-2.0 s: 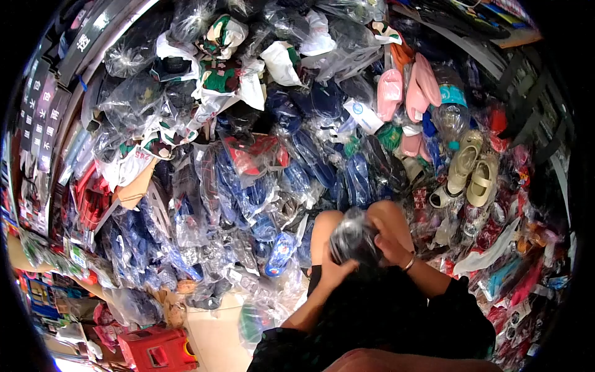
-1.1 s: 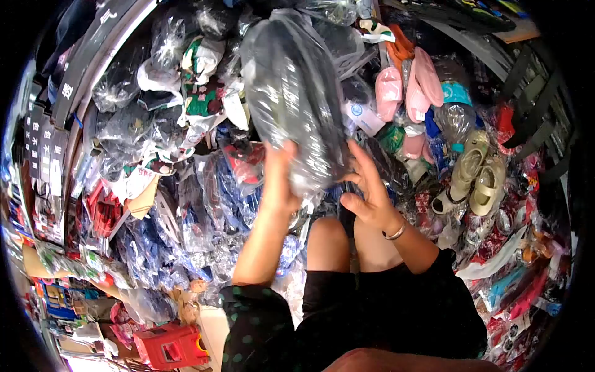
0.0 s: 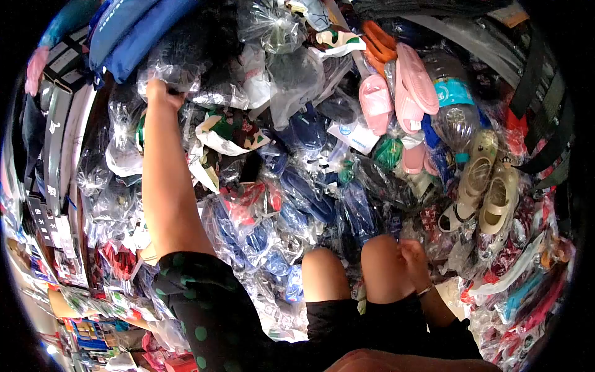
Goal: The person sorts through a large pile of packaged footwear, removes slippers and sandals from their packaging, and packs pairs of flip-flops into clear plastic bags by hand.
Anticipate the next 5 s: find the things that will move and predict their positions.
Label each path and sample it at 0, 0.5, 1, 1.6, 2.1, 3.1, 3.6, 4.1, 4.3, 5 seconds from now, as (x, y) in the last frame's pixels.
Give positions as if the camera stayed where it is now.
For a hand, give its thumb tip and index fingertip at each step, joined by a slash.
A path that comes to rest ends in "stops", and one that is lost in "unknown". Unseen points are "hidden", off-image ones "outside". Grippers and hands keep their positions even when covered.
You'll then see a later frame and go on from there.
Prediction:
bagged black slippers: (178, 61) (189, 66) (202, 59) stops
bagged black slippers with red logo: (383, 183) (383, 183) (383, 183) (380, 180) (383, 179) (285, 196) (269, 46) (227, 28) (219, 48) (294, 34)
left hand: (158, 65)/(172, 57) (221, 80)/(170, 64) (211, 77)/(182, 67) (284, 300)/(267, 287) (271, 307)/(269, 300) (218, 233)/(217, 208) (225, 87)/(244, 72) (197, 27)/(173, 61) (194, 41)/(156, 69) (143, 47)/(178, 40)
right hand: (402, 248)/(401, 241) (403, 255)/(401, 249) (404, 246)/(404, 240) (393, 202)/(401, 184) (392, 208)/(405, 182) (412, 210)/(417, 192) (395, 213)/(393, 203) (388, 214)/(386, 204) (376, 214)/(375, 205) (300, 85)/(354, 28)

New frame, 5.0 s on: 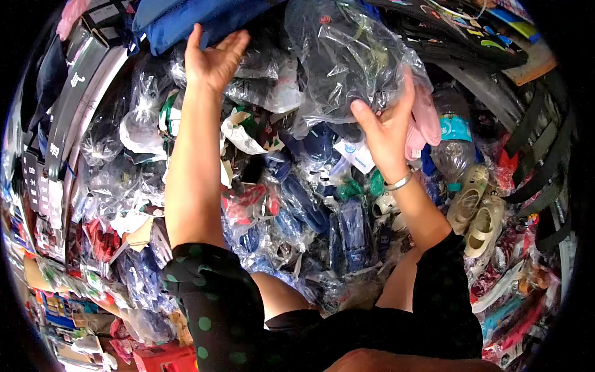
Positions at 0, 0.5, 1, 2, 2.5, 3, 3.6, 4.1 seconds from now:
bagged black slippers with red logo: (349, 58) (309, 34) (314, 15) stops
bagged dark gray slippers: hidden hidden hidden (307, 284) (328, 251) (310, 257) (290, 287) (186, 227)
left hand: (199, 25)/(228, 29) outside (182, 102)/(200, 85) (226, 313)/(223, 302) (208, 295)/(211, 282) (216, 293)/(218, 283) (268, 293)/(292, 284) (217, 294)/(170, 235)
right hand: (353, 104)/(400, 68) (325, 6)/outside (365, 93)/(368, 74) (310, 293)/(311, 286) (325, 255)/(333, 249) (315, 269)/(321, 270) (314, 319)/(311, 317) (248, 291)/(256, 235)

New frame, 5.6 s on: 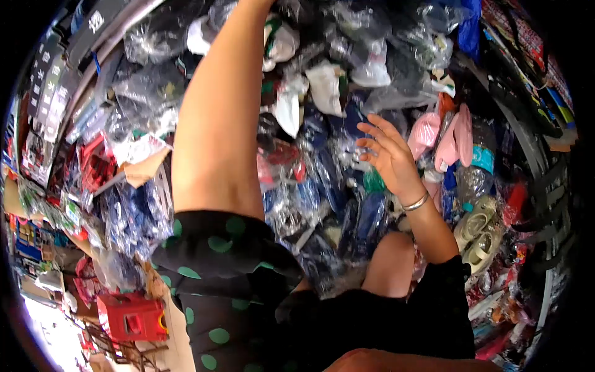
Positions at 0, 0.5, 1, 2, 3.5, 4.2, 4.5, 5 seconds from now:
bagged dark slippers with red trim: (216, 181) (216, 181) (190, 192) (274, 145) (281, 154) stops
bagged gray bear slippers: hidden hidden hidden hidden (236, 281) (232, 261) (243, 278) (189, 260)

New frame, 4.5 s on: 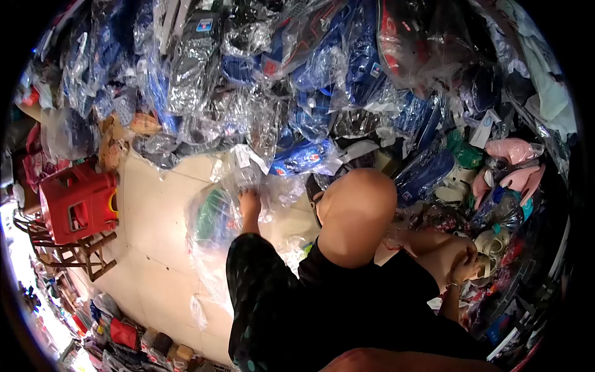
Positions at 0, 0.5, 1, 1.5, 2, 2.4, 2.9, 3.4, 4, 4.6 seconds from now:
bagged gray bear slippers: (245, 169) (198, 147) outside stops
blue basketball-logo slippers: (301, 158) (301, 158) (301, 158) (305, 158) (311, 171) (312, 152) (388, 5) (372, 8) stops
left hand: (258, 198)/(254, 195) (214, 196)/(210, 196) (279, 20)/outside (294, 173)/(284, 159) (308, 174)/(302, 159) (310, 164)/(298, 137) (405, 42)/outside (378, 75)/(364, 41) (354, 57)/(359, 66) (402, 107)/(389, 95)
right hand: (468, 255)/(476, 253) (468, 247)/(474, 243) (464, 251)/(472, 248) (466, 248)/(474, 246) (466, 251)/(472, 248) (466, 252)/(472, 248) (466, 247)/(472, 244) (466, 247)/(471, 243) (467, 248)/(472, 243) (418, 190)/(418, 200)

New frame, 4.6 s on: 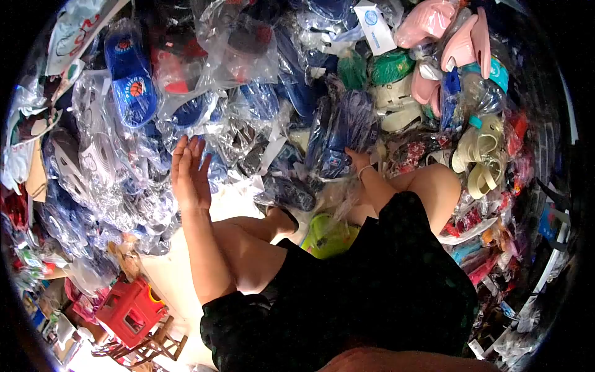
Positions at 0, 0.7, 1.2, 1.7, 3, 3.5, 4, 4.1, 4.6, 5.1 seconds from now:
bagged navy slides with square logo: (346, 135) (360, 137) (338, 38) outside stops
bagged navy lettered slippers: (319, 132) (319, 132) (319, 132) (319, 132) (319, 132) (333, 131) (365, 111) (355, 110) outside outside
bagged blue slides with square logo: hidden hidden (372, 136) (372, 136) (372, 136) (372, 136) (372, 136) (372, 136) (372, 136) (358, 141)
left hand: (182, 151)/(184, 138) (353, 198)/(331, 165) (350, 61)/(317, 43) (121, 7)/outside (188, 120)/(172, 110) (264, 119)/(252, 103) (339, 161)/(335, 149) (343, 143)/(334, 131) outside (211, 115)/(210, 102)
right hand: (346, 146)/(361, 152) (404, 147)/(397, 132) (446, 134)/(437, 125) (454, 133)/(443, 124) (350, 134)/(348, 129) (324, 135)/(335, 130) (394, 148)/(393, 135) (409, 146)/(408, 138) (429, 140)/(425, 133) (349, 150)/(360, 146)

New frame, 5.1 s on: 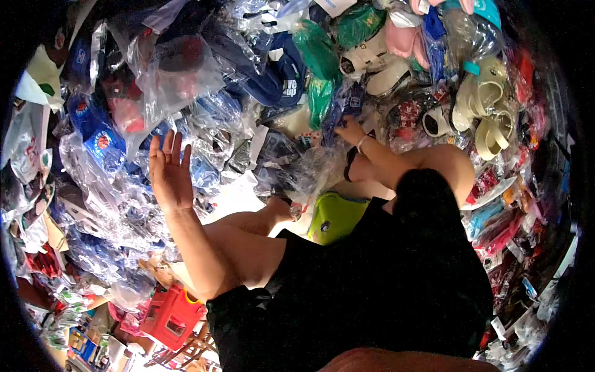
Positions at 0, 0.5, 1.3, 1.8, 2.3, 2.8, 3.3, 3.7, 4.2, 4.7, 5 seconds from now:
bagged blue slides with square logo: (342, 113) (340, 115) (291, 131) (156, 248) (91, 231) hidden hidden hidden hidden hidden hidden
bagged green slippers: (317, 51) (317, 51) (317, 51) (317, 51) (317, 51) (317, 51) (317, 51) (316, 47) (361, 98) (353, 35) (348, 27)
left hand: (155, 152)/(157, 136) (162, 147)/(163, 133) (297, 184)/(268, 148) (174, 277)/(156, 253) (109, 246)/(108, 246) (188, 237)/(172, 229) (184, 232)/(176, 225) (184, 235)/(178, 228) (193, 224)/(189, 218) (189, 218)/(185, 215) (189, 220)/(183, 213)
right hand: (333, 126)/(346, 118) (334, 103)/(359, 103) (301, 114)/(290, 100) (356, 180)/(351, 164) (372, 176)/(366, 165) (323, 122)/(326, 119) (315, 109)/(330, 110) (309, 61)/(339, 47) (357, 94)/(364, 88) (357, 25)/(370, 31) (344, 20)/(368, 26)

